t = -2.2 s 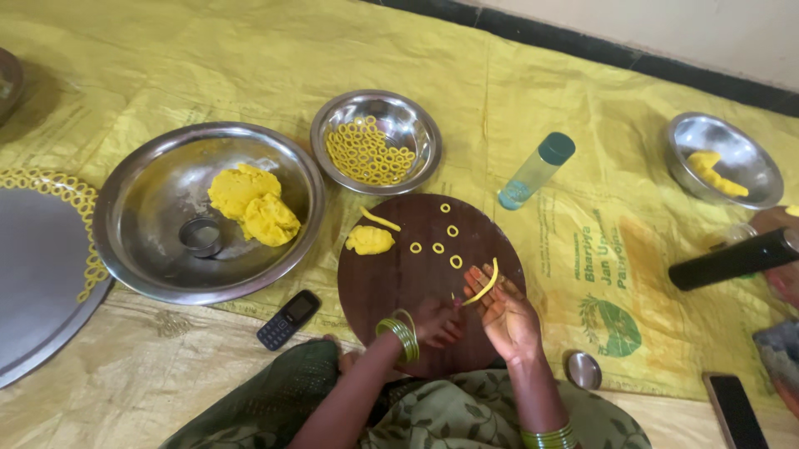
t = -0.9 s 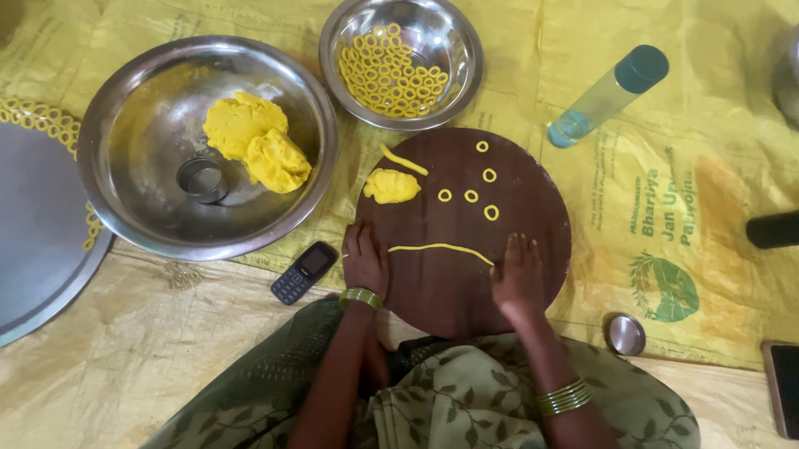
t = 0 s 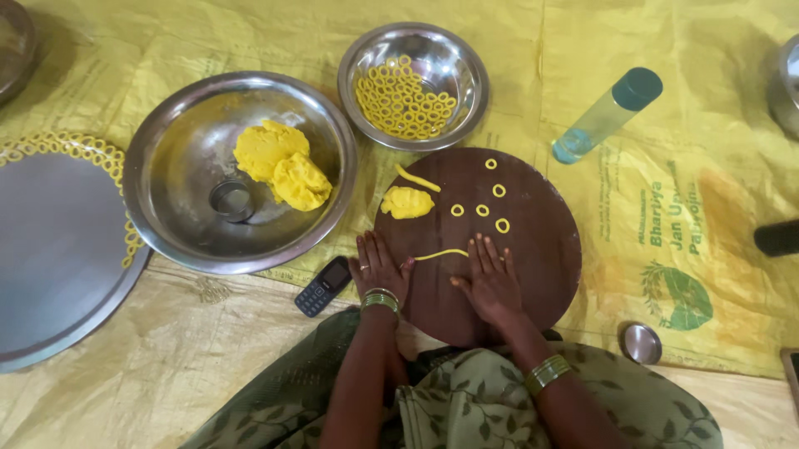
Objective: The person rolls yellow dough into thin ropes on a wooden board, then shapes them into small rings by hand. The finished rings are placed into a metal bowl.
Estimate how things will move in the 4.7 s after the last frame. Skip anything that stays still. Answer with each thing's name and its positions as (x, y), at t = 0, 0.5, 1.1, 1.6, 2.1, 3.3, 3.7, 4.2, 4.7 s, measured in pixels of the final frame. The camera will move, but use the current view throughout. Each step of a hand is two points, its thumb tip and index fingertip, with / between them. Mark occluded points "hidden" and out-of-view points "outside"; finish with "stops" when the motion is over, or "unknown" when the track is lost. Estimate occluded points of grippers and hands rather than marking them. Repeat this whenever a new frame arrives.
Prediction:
thin yellow dough rope: (443, 252) (447, 248) (457, 253) (455, 266) (458, 260) (447, 264) (443, 261) stops
left hand: (412, 257)/(375, 229) (424, 268)/(410, 233) (407, 251)/(403, 245) (407, 270)/(380, 237) stops
right hand: (452, 278)/(473, 238) (462, 273)/(485, 237) (506, 264)/(510, 258) (497, 285)/(505, 260) (456, 294)/(475, 254) (446, 313)/(457, 265) (438, 295)/(452, 249) (434, 301)/(442, 253) (431, 297)/(445, 249)

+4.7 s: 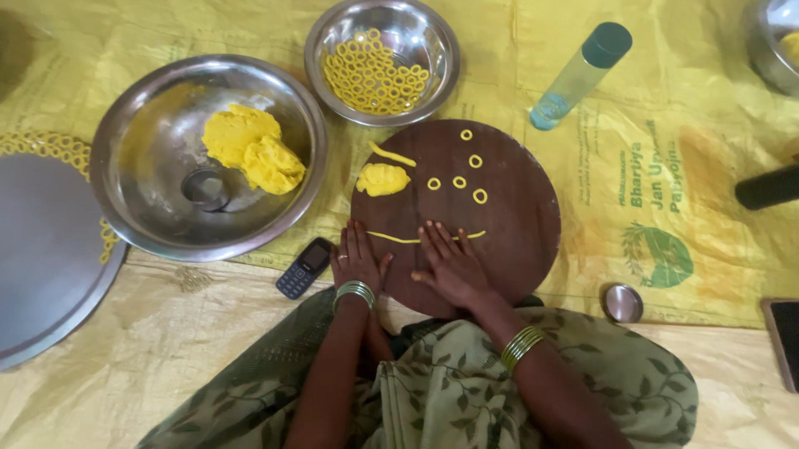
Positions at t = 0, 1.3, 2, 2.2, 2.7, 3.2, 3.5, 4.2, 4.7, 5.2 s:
thin yellow dough rope: (418, 241) (435, 240) (427, 228) (432, 214) (465, 218) (473, 222) (463, 226) (455, 214) (454, 227) (443, 251)
left hand: (392, 255)/(356, 222) (404, 249)/(400, 221) (435, 228)/(444, 224) (420, 210)/(429, 204) (446, 199)/(458, 196) (462, 205)/(470, 199) (462, 209)/(468, 196) (462, 229)/(446, 230) (458, 237)/(446, 232) (442, 262)/(431, 256)
right hand: (413, 276)/(425, 228) (485, 235)/(480, 230) (488, 243)/(488, 226) (490, 252)/(488, 242) (494, 216)/(480, 210) (498, 216)/(496, 203) (485, 221)/(477, 214) (464, 237)/(464, 230) (464, 239)/(467, 229) (460, 254)/(450, 232)

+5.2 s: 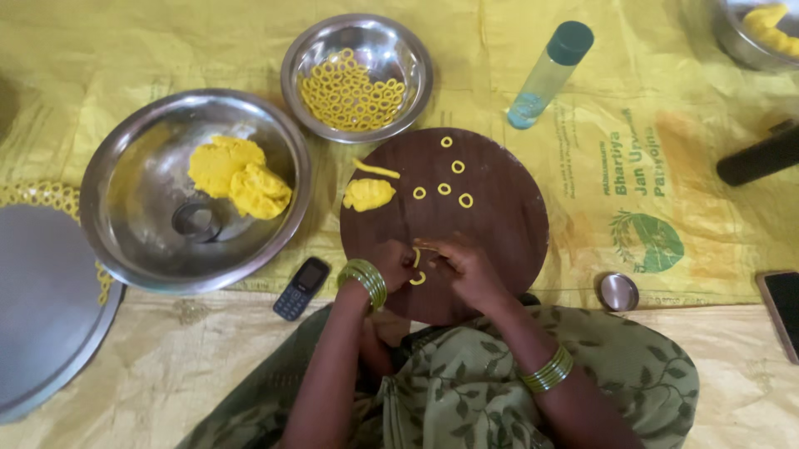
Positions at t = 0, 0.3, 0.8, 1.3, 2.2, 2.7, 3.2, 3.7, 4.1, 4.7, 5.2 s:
thin yellow dough rope: (417, 264) (421, 268) (424, 266) (432, 266) (454, 254) (457, 263) (471, 253) (468, 253) (472, 251) (466, 252) (454, 263)
left hand: (418, 275)/(407, 271) (420, 282)/(413, 274) (415, 276)/(409, 240) (414, 276)/(407, 228) (426, 245)/(411, 212) (430, 238)/(434, 232) (435, 240)/(437, 236) (438, 247)/(437, 238) (431, 242)/(433, 247) (429, 239)/(431, 245) (433, 237)/(433, 237)
right hand: (432, 266)/(420, 246) (429, 282)/(418, 246) (426, 274)/(413, 257) (437, 272)/(428, 264) (446, 255)/(437, 238) (454, 243)/(452, 229) (447, 247)/(450, 235) (449, 244)/(449, 230) (445, 255)/(444, 230) (442, 249)/(435, 238) (447, 243)/(442, 236)

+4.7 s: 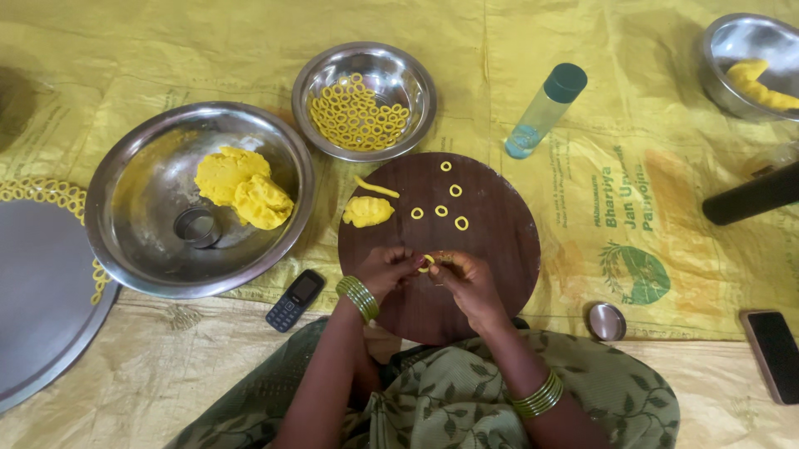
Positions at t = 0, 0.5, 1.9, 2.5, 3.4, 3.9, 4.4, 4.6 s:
small yellow dough ring: (426, 263) (431, 260) (419, 258) (414, 258) (429, 262) (417, 262) (410, 259) (410, 259)
left hand: (422, 257)/(423, 264) (426, 256)/(426, 257) (415, 249)/(424, 238) (406, 243)/(424, 242) (411, 248)/(429, 255) (401, 238)/(430, 231) (411, 257)/(415, 235) (410, 256)/(414, 236)
right hand: (434, 268)/(428, 257) (439, 262)/(434, 255) (451, 261)/(450, 247) (447, 261)/(446, 248) (432, 262)/(433, 250) (456, 253)/(462, 236) (452, 255)/(456, 238) (450, 257)/(455, 238)

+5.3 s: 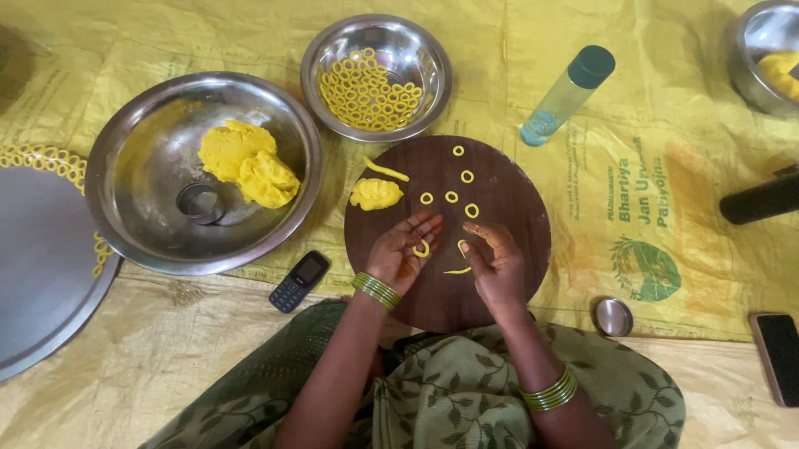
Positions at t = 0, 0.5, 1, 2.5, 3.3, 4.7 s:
thin yellow dough rope: (466, 268) (466, 268) (466, 268) (446, 234) (457, 238) (441, 262)
small yellow dough ring: (421, 248) (459, 261) (510, 215) stops
left hand: (416, 236)/(429, 214) (413, 212)/(432, 207) (394, 206)/(420, 202) (440, 226)/(452, 213) (437, 232)/(437, 238) (441, 247)/(421, 217)
right hand: (463, 245)/(467, 228) (501, 235)/(457, 241) (473, 238)/(476, 228) (479, 238)/(458, 245) (491, 233)/(485, 224) (457, 264)/(449, 255)

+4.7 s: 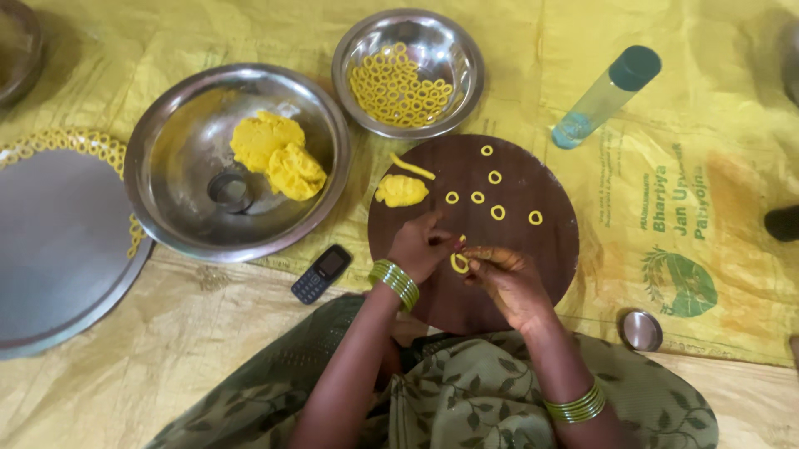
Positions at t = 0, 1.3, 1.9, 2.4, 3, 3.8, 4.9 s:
thin yellow dough rope: (459, 259) (453, 269) (466, 280) stops
left hand: (460, 244)/(441, 213) (437, 264)/(417, 184) (456, 240)/(418, 196) (452, 236)/(421, 193) (458, 251)/(430, 203) (454, 249)/(432, 201) (442, 242)/(435, 209)
right hand: (476, 263)/(468, 253) (454, 275)/(445, 260) (476, 249)/(475, 235) (470, 251)/(469, 240) (470, 254)/(469, 241) (473, 255)/(472, 237) (481, 247)/(470, 234)

